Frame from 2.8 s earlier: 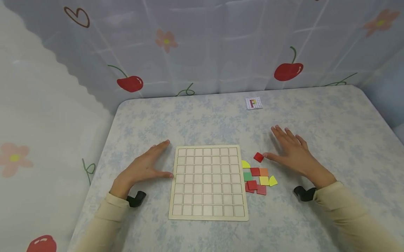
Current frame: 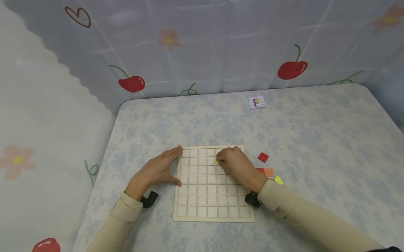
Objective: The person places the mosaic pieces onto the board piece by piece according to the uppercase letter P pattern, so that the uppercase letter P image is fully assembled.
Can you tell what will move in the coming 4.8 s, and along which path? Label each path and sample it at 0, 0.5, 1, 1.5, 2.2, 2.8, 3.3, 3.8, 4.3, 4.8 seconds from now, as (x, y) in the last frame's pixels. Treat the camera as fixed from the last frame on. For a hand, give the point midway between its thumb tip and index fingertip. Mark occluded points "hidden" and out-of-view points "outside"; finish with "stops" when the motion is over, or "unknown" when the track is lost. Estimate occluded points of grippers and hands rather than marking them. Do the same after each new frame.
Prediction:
orange square tile: (269, 172) (269, 172) (269, 172) (269, 172) (270, 171) (270, 170) (265, 167) (234, 163) (217, 161) (211, 161)
right hand: (220, 164) (220, 164) (230, 164) (255, 169) (272, 173) (271, 172) (266, 170) (234, 167) (217, 163) (210, 162)

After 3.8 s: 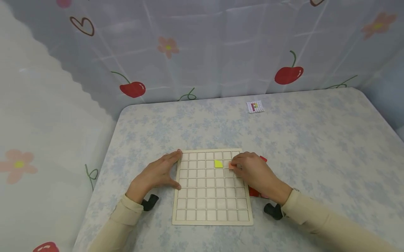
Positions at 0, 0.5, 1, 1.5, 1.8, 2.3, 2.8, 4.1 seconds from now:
orange square tile: (232, 166) (215, 164) (209, 164) stops
red square tile: (263, 159) (263, 159) (263, 159) (263, 159) (263, 159) (263, 159) (261, 160) (244, 160)
right hand: (232, 170) (215, 166) (209, 165) (209, 165) (210, 165) (227, 159) (265, 163) (246, 163)

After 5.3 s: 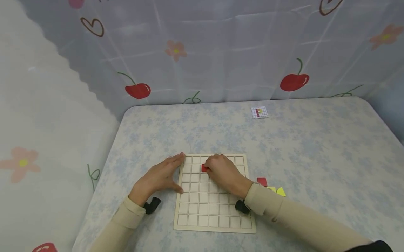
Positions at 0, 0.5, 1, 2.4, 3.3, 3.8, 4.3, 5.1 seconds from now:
red square tile: (262, 181) (262, 181) (262, 181) (261, 182) (263, 177) (246, 176) (223, 178) (206, 179)
right hand: (208, 170) (207, 172) (206, 169) (262, 180) (265, 180) (248, 179) (225, 181) (208, 181)

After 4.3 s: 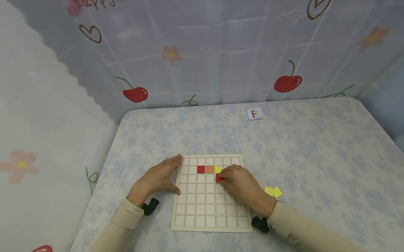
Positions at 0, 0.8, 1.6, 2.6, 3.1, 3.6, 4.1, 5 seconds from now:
red square tile: (219, 178) (203, 179) stops
right hand: (221, 181) (204, 181) (202, 183) (223, 188) (245, 191) (258, 198) (258, 198) (253, 199)

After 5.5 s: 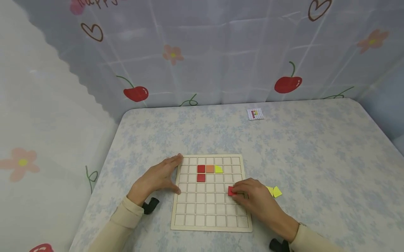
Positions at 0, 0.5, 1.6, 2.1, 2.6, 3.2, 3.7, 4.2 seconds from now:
red square tile: (232, 191) (212, 188) (200, 187) stops
right hand: (233, 196) (213, 193) (203, 192) (202, 191) (209, 190) (249, 194) (262, 201) (266, 203)

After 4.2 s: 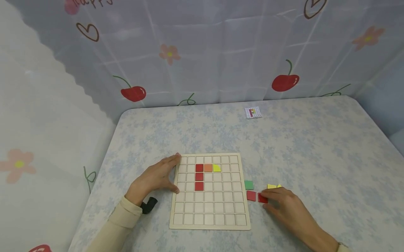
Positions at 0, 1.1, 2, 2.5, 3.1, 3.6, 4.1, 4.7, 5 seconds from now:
red square tile: (263, 198) (220, 195) (199, 196) stops
right hand: (264, 201) (221, 199) (201, 201) (199, 200) (209, 203) (238, 199) (253, 198) stops

